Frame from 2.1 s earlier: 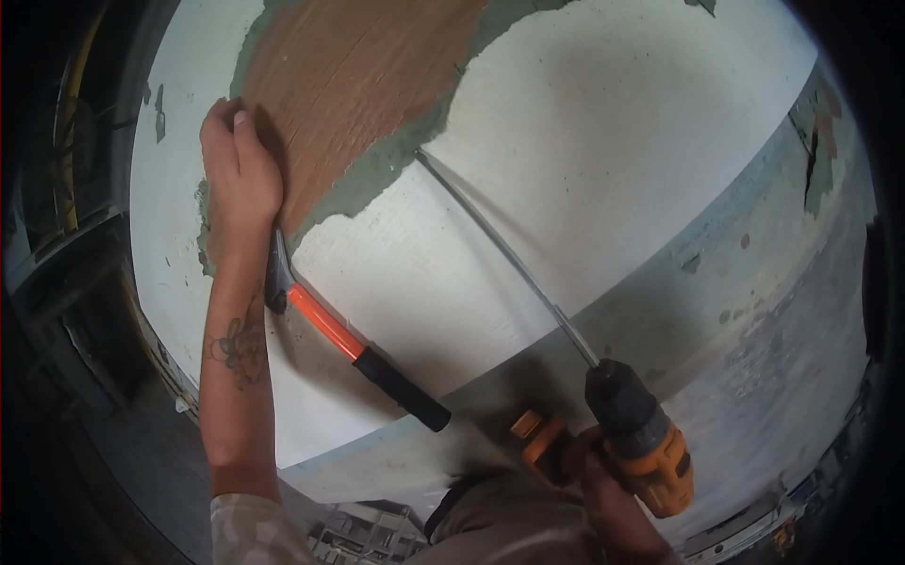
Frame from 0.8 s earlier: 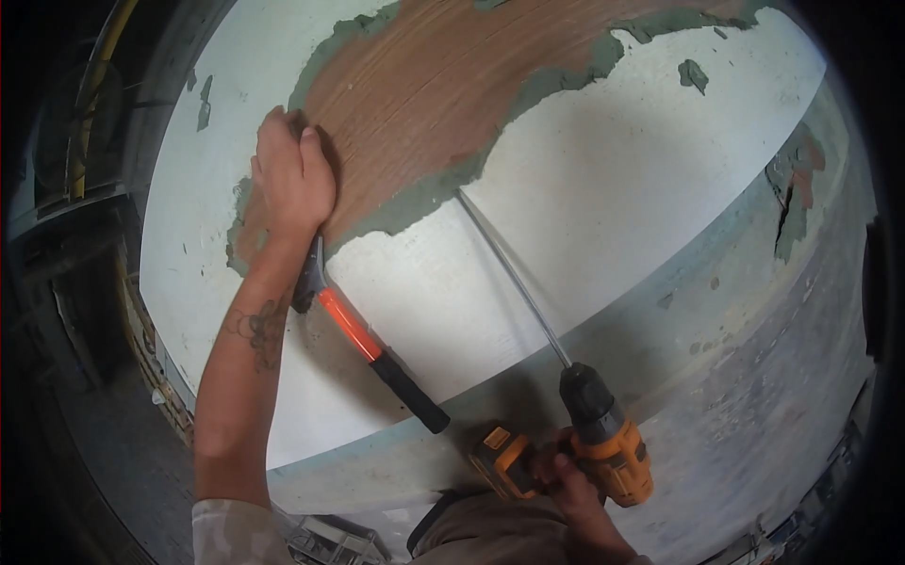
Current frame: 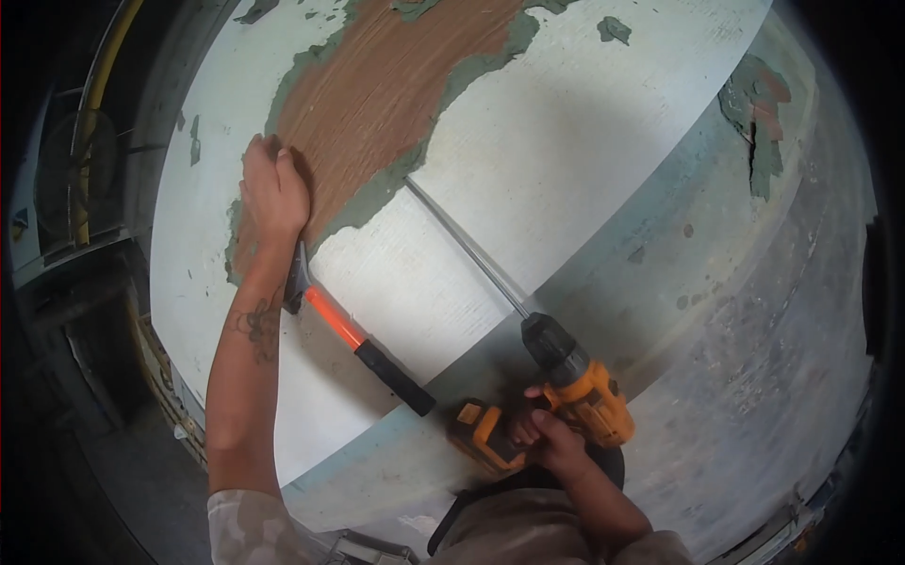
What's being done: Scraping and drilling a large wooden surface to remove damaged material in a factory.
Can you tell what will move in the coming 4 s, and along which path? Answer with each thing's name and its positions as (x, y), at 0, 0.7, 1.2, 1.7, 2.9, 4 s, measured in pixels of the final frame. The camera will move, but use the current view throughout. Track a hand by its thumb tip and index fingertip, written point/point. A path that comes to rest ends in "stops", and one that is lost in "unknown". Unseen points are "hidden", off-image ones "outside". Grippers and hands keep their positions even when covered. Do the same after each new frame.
orange and black cordless drill with long bit: (580, 390) (588, 396) (578, 370) (628, 425) (565, 409) (566, 396)
right hand: (541, 414)/(527, 390) (540, 431)/(530, 408) (551, 411)/(534, 392) (578, 448)/(573, 423) (526, 428)/(513, 410) (531, 434)/(514, 414)

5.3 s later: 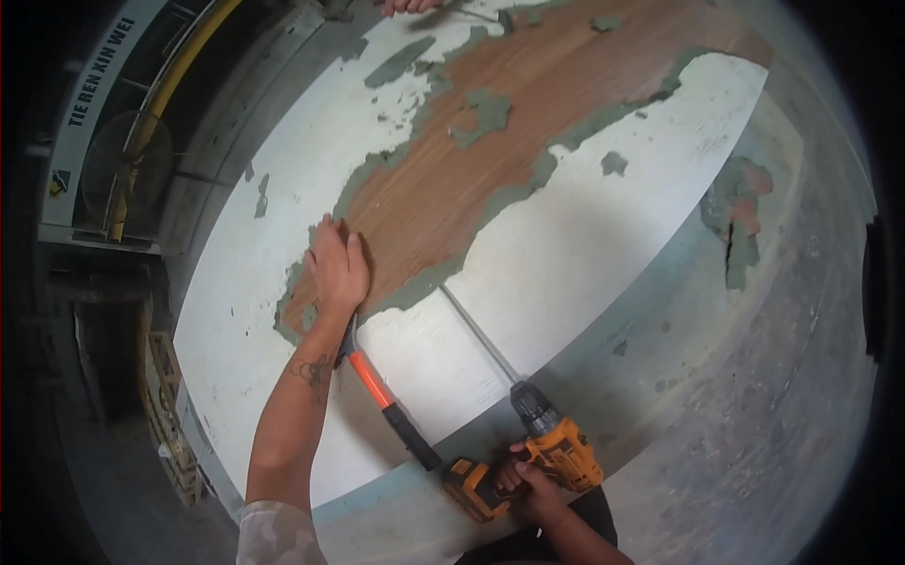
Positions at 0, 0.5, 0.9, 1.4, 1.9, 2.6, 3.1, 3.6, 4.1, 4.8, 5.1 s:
orange and black cordless drill with long bit: (554, 441) (566, 461) (568, 502) (588, 438) (565, 448) (579, 420) (577, 357) (674, 525) (632, 417) (602, 385) (623, 388)
left hand: (353, 238)/(337, 220) (357, 235)/(342, 211) (349, 247)/(338, 218) (350, 233)/(338, 209) (370, 250)/(353, 216) (445, 308)/(404, 257) (439, 265)/(427, 245) (449, 268)/(447, 251) (430, 278)/(424, 272) (396, 249)/(387, 256) (364, 292)/(367, 293)
right hand: (522, 466)/(512, 450) (537, 480)/(515, 464) (517, 434)/(504, 435) (552, 460)/(540, 443) (553, 474)/(530, 463) (534, 445)/(514, 439) (528, 372)/(518, 381) (647, 536)/(667, 516) (625, 463)/(657, 409) (633, 422)/(641, 388) (659, 369)/(662, 331)

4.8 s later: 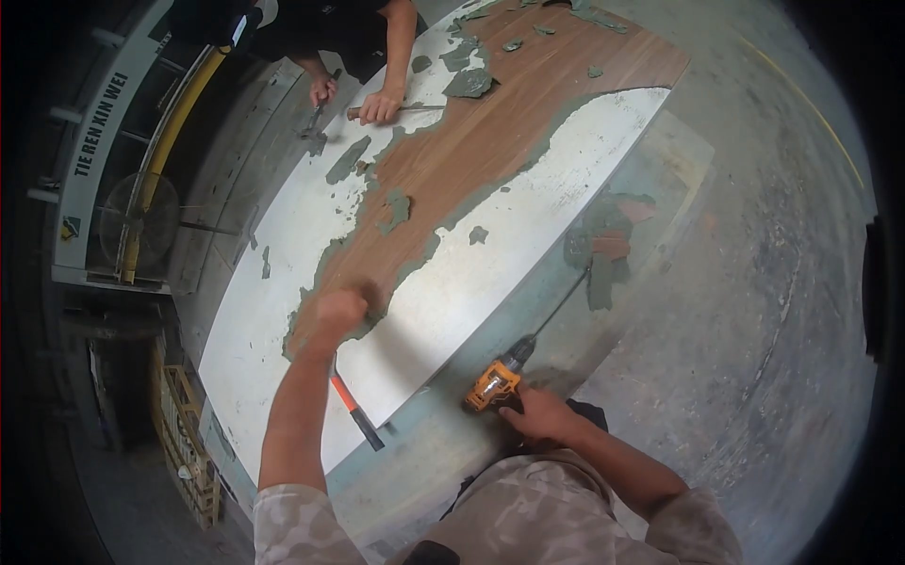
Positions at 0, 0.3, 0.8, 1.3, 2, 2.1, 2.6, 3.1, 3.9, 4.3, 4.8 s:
left hand: (356, 302)/(352, 306) (337, 330)/(340, 330) (376, 327)/(356, 315) (375, 320)/(370, 308) (380, 328)/(376, 315) (375, 322)/(369, 310) (337, 298)/(320, 296) (335, 299)/(321, 295) (330, 300)/(317, 297) (334, 303)/(319, 298) (334, 308)/(319, 300)
right hand: (504, 408)/(521, 386) (510, 372)/(522, 346) (397, 324)/(381, 285) (390, 312)/(364, 292) (394, 295)/(385, 289) (400, 305)/(396, 297) (401, 299)/(403, 294) (391, 310)/(392, 295) (383, 310)/(392, 296) (417, 325)/(414, 323) (394, 331)/(390, 305)

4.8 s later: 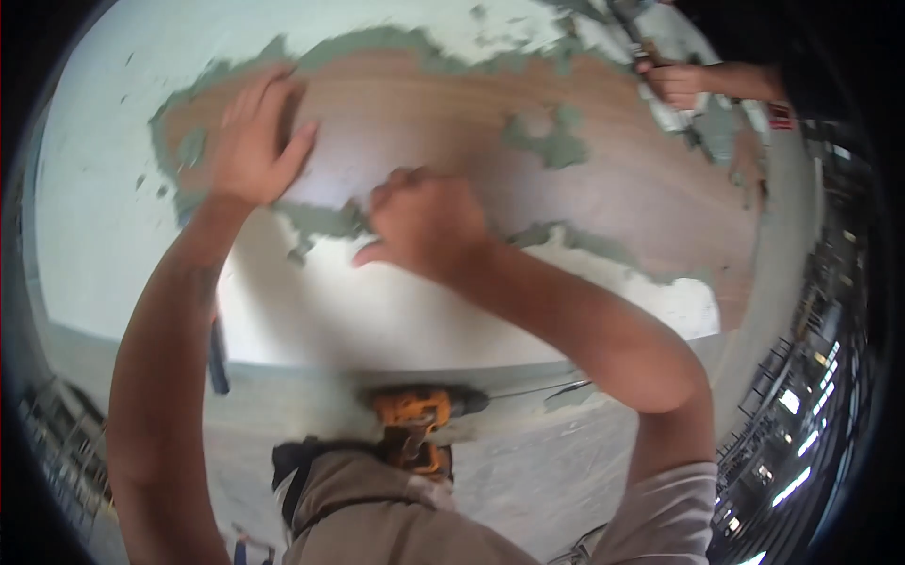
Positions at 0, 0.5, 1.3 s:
right hand: (368, 260)/(395, 213) (402, 230)/(410, 229) (510, 281)/(504, 284)

